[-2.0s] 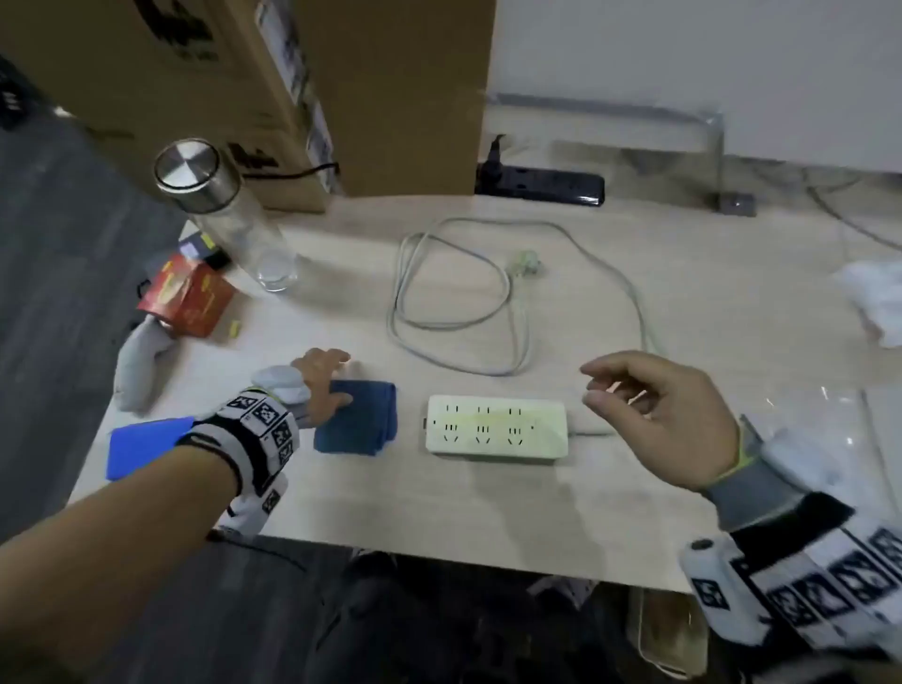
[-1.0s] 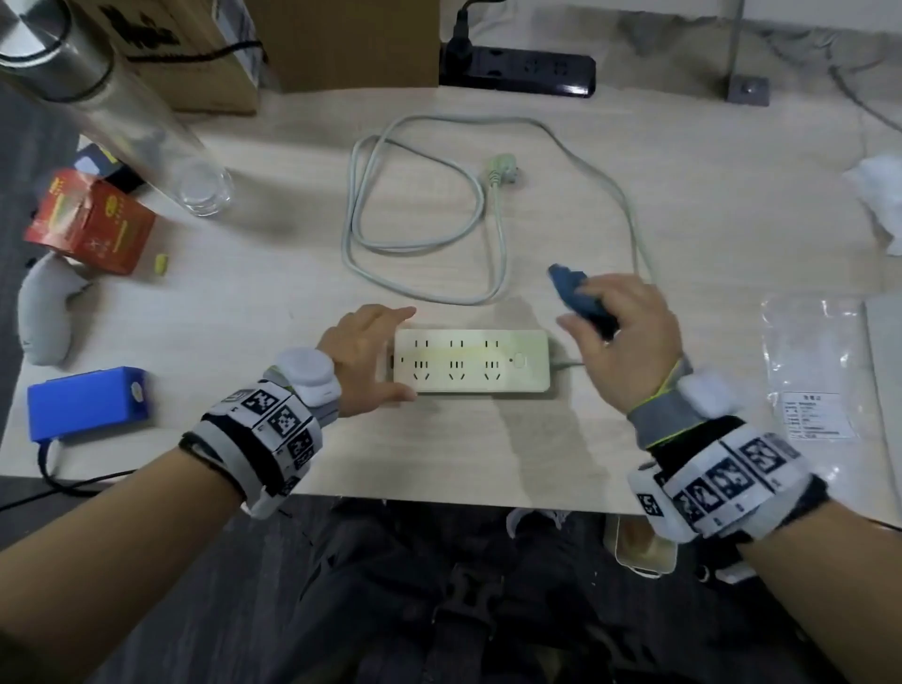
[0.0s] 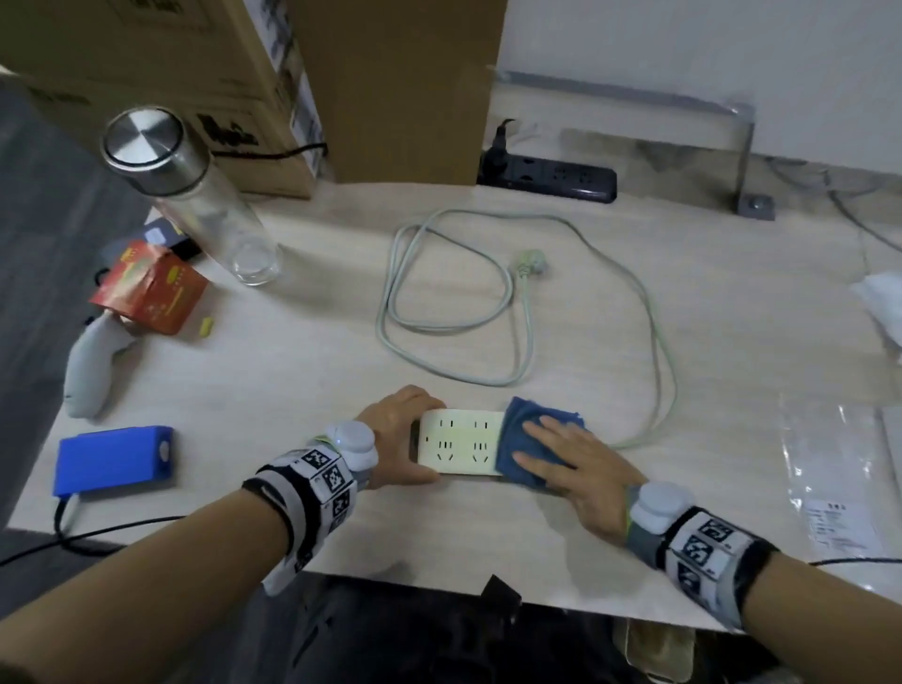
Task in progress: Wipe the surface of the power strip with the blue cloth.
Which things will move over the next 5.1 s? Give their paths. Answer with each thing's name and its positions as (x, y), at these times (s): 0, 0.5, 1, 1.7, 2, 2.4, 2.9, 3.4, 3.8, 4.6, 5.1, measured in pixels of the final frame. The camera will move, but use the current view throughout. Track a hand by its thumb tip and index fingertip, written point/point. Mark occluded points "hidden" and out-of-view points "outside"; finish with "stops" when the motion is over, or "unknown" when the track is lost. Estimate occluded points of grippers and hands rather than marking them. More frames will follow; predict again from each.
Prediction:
blue cloth: (533, 440) (493, 437) (463, 440) (544, 434) (546, 432) (432, 443) (463, 441) (570, 419) (518, 433) (451, 432) (468, 439)
white power strip: (488, 443) (494, 447) (499, 449) (497, 451) (499, 463) (487, 466) (487, 466) (511, 448) (504, 443) (517, 445) (509, 448)
left hand: (439, 479)/(444, 416) (446, 478)/(445, 416) (445, 481)/(441, 417) (438, 482)/(443, 419) (438, 477)/(439, 421) (431, 463)/(427, 445) (441, 470)/(432, 445) (453, 444)/(455, 390) (451, 478)/(457, 404) (455, 470)/(456, 421) (450, 475)/(460, 415)
right hand: (556, 483)/(514, 454) (523, 468)/(484, 448) (496, 473)/(456, 456) (565, 464)/(537, 441) (560, 441)/(553, 408) (460, 476)/(452, 456) (489, 466)/(477, 446) (593, 424)/(583, 409) (531, 472)/(517, 439) (471, 467)/(449, 445) (499, 482)/(472, 456)

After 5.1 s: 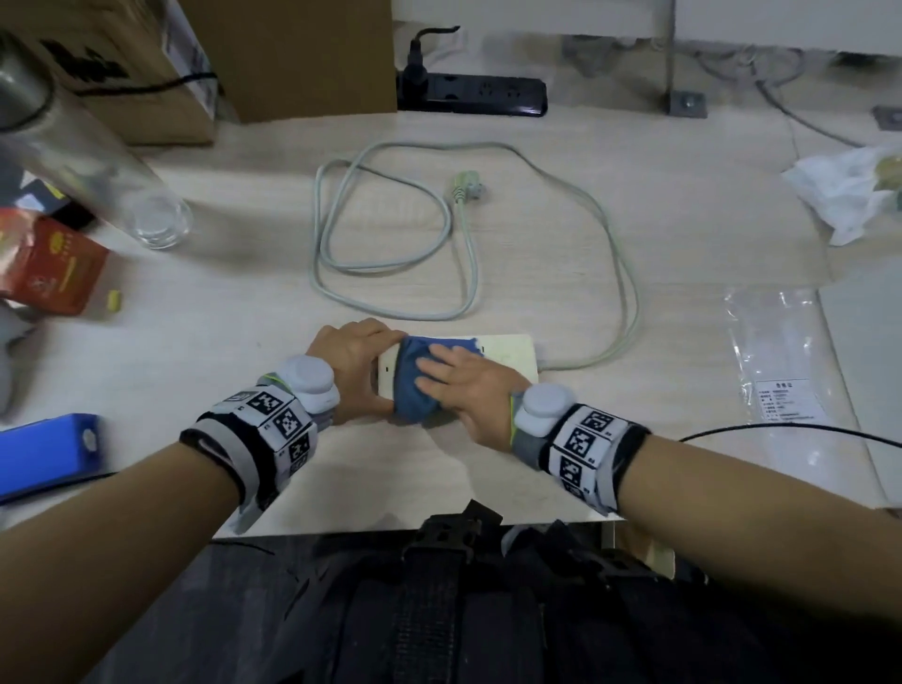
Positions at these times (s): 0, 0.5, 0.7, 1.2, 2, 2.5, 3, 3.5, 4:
blue cloth: (424, 375) (469, 346) (493, 346) (402, 350) (450, 394) (483, 374) (496, 371) (513, 312) (453, 367)
white power strip: (459, 367) (444, 362) (446, 357) (450, 358) (464, 376) (457, 383) (461, 381) (454, 373) (438, 378)
left hand: (407, 409)/(411, 350) (403, 399)/(402, 347) (387, 374)/(398, 343) (383, 367)/(382, 357) (409, 419)/(408, 376) (420, 423)/(406, 354) (417, 422)/(407, 353) (390, 329)/(382, 384) (409, 416)/(399, 343)
right hand: (461, 412)/(429, 390) (498, 355)/(481, 350) (529, 354)/(509, 335) (438, 385)/(422, 369) (477, 410)/(462, 408) (506, 382)/(492, 372) (515, 374)/(512, 382) (537, 314)/(525, 305) (467, 373)/(458, 369)

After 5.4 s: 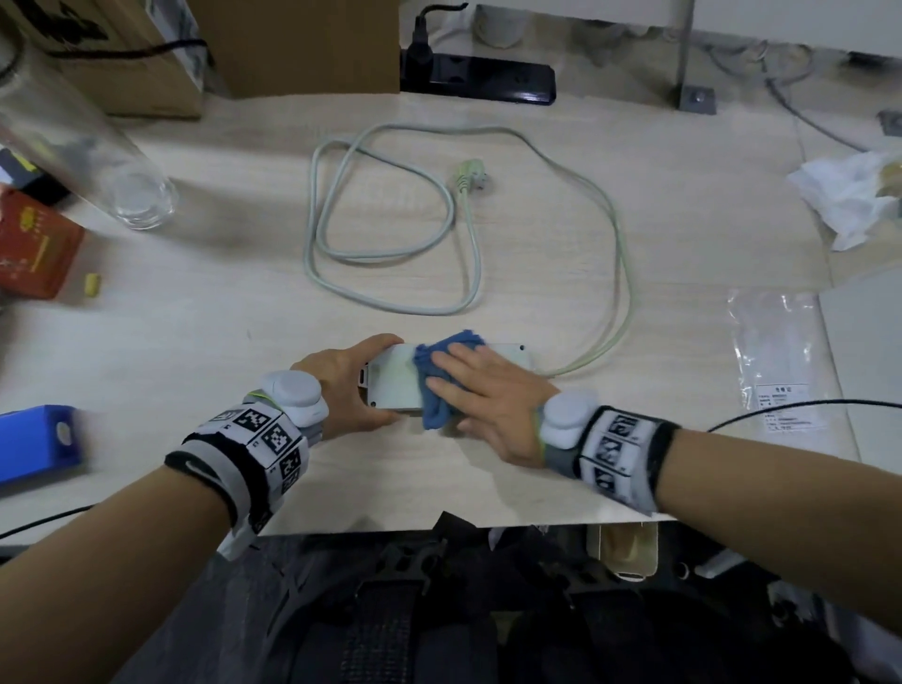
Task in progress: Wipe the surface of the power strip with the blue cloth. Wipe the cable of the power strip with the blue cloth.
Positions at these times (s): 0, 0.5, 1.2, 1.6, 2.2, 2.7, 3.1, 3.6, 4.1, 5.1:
blue cloth: (443, 375) (475, 360) (399, 379) (483, 371) (498, 370) (618, 314) (636, 343) (617, 284) (594, 252) (615, 223)
white power strip: (445, 377) (450, 379) (453, 380) (439, 375) (449, 376) (496, 375) (519, 351) (570, 349) (559, 347) (517, 297)
grey power strip cable with plug: (423, 206) (423, 206) (423, 206) (423, 206) (423, 206) (423, 206) (423, 206) (476, 170) (483, 162) (485, 157)
left hand: (400, 414)/(400, 344) (404, 413)/(404, 347) (406, 424)/(409, 347) (400, 409)/(399, 344) (400, 411)/(400, 346) (471, 416)/(469, 322) (478, 365)/(475, 320) (531, 376)/(522, 288) (569, 376)/(519, 294) (532, 332)/(513, 233)
right hand: (452, 417)/(436, 380) (500, 337)/(495, 303) (414, 418)/(386, 400) (507, 404)/(466, 385) (533, 410)/(487, 389) (645, 297)/(622, 293) (657, 340)/(662, 334) (629, 242)/(618, 275) (624, 210)/(594, 228) (582, 202)/(554, 217)

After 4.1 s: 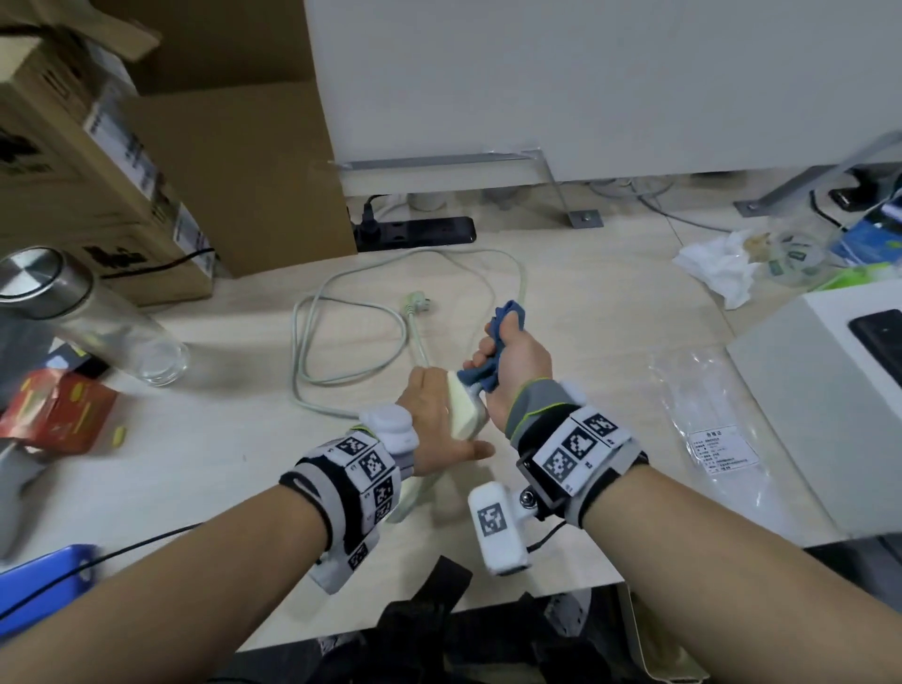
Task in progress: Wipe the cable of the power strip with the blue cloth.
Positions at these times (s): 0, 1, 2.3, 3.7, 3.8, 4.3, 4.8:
blue cloth: (493, 350) (499, 327) (535, 312) (501, 291) (489, 287) (516, 275) (591, 216)
white power strip: (444, 423) (402, 394) (353, 409) (245, 470) (245, 470) (245, 470) (274, 457)
grey power strip cable with plug: (430, 289) (431, 285) (452, 276) (454, 236) (453, 226) (465, 335) (453, 282)
left hand: (495, 449)/(450, 389) (457, 417)/(431, 346) (404, 430)/(396, 367) (445, 435)/(424, 365) (471, 378)/(472, 345) (427, 369)/(428, 396) (321, 350)/(329, 361)
right hand: (508, 317)/(486, 333) (462, 320)/(464, 328) (580, 288)/(559, 293) (514, 239)/(501, 284) (502, 236)/(491, 283) (535, 224)/(528, 253) (634, 174)/(627, 205)

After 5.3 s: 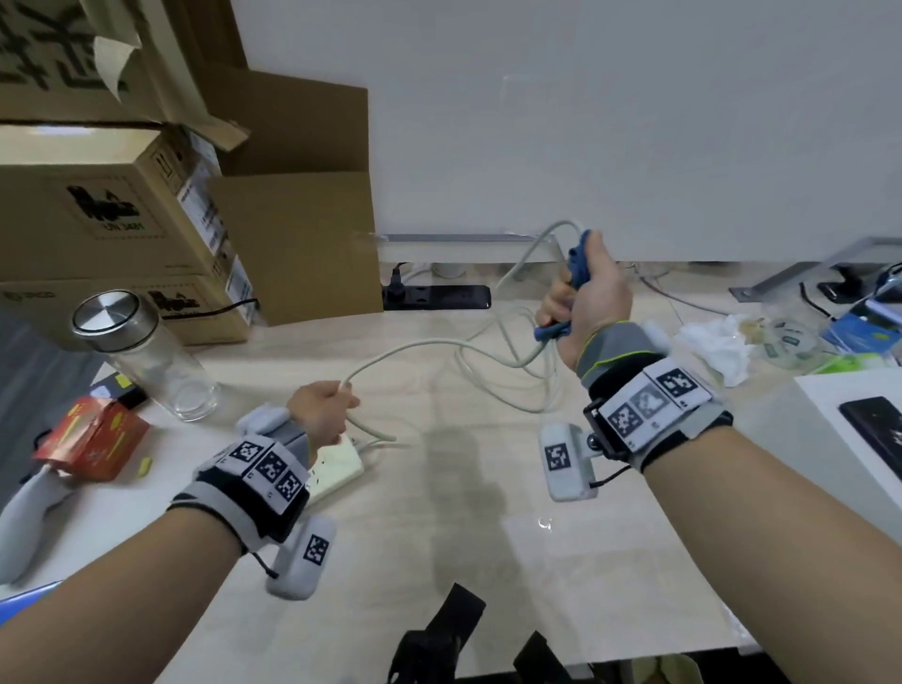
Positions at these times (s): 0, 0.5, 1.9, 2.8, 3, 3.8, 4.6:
blue cloth: (572, 282) (527, 315) (574, 319) (583, 327) (558, 320) (581, 327) (534, 330)
grey power strip cable with plug: (465, 343) (475, 309) (487, 353) (484, 354) (463, 353) (479, 354) (497, 352)
left hand: (345, 389)/(350, 393) (496, 348)/(482, 395) (422, 348)/(375, 373) (400, 353)/(352, 381) (385, 348)/(350, 370) (414, 357)/(365, 379) (486, 349)/(440, 376)
right hand: (596, 231)/(573, 278) (542, 270)/(527, 308) (602, 281)/(598, 304) (620, 293)/(611, 317) (595, 285)/(580, 308) (612, 293)/(609, 313) (574, 293)/(563, 320)

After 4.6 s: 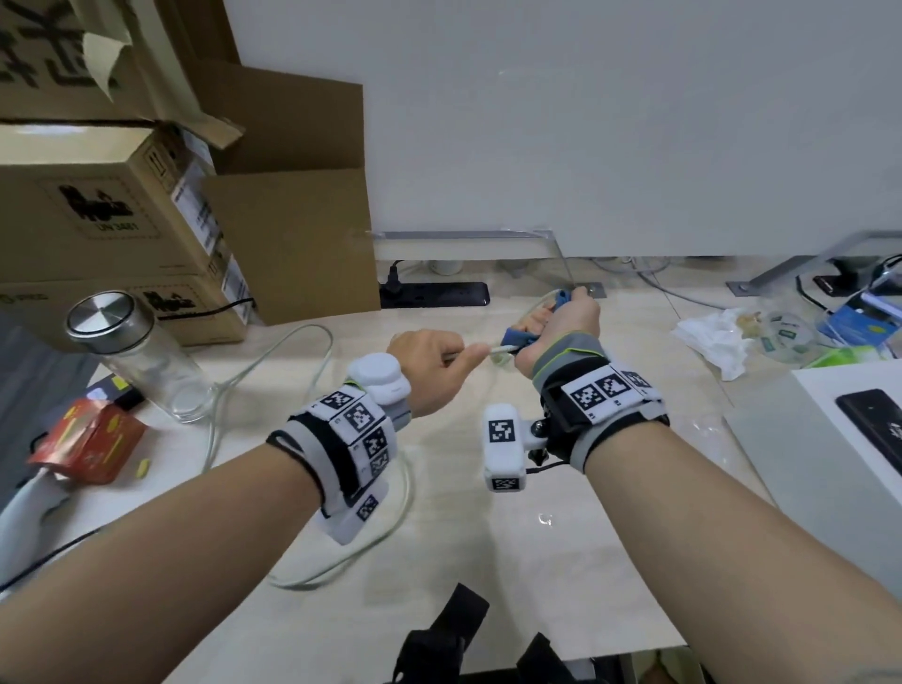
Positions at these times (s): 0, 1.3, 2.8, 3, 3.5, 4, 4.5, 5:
blue cloth: (533, 327) (517, 365) (498, 334) (527, 315) (505, 346) (508, 336) (547, 318) (533, 300)
grey power strip cable with plug: (496, 350) (475, 440) (281, 372) (286, 370) (286, 372) (284, 370) stops
left hand: (485, 346)/(439, 374) (446, 455)/(431, 452) (506, 369)/(505, 393) (513, 368)/(501, 392) (500, 350)/(498, 373) (493, 346)/(497, 367) (518, 350)/(510, 365) (523, 351)/(514, 369)
right hand: (572, 289)/(561, 316) (531, 308)/(520, 345) (514, 315)/(506, 336) (538, 291)/(510, 312) (528, 321)/(518, 355) (507, 311)/(498, 326) (551, 295)/(516, 301) (547, 292)/(519, 290)

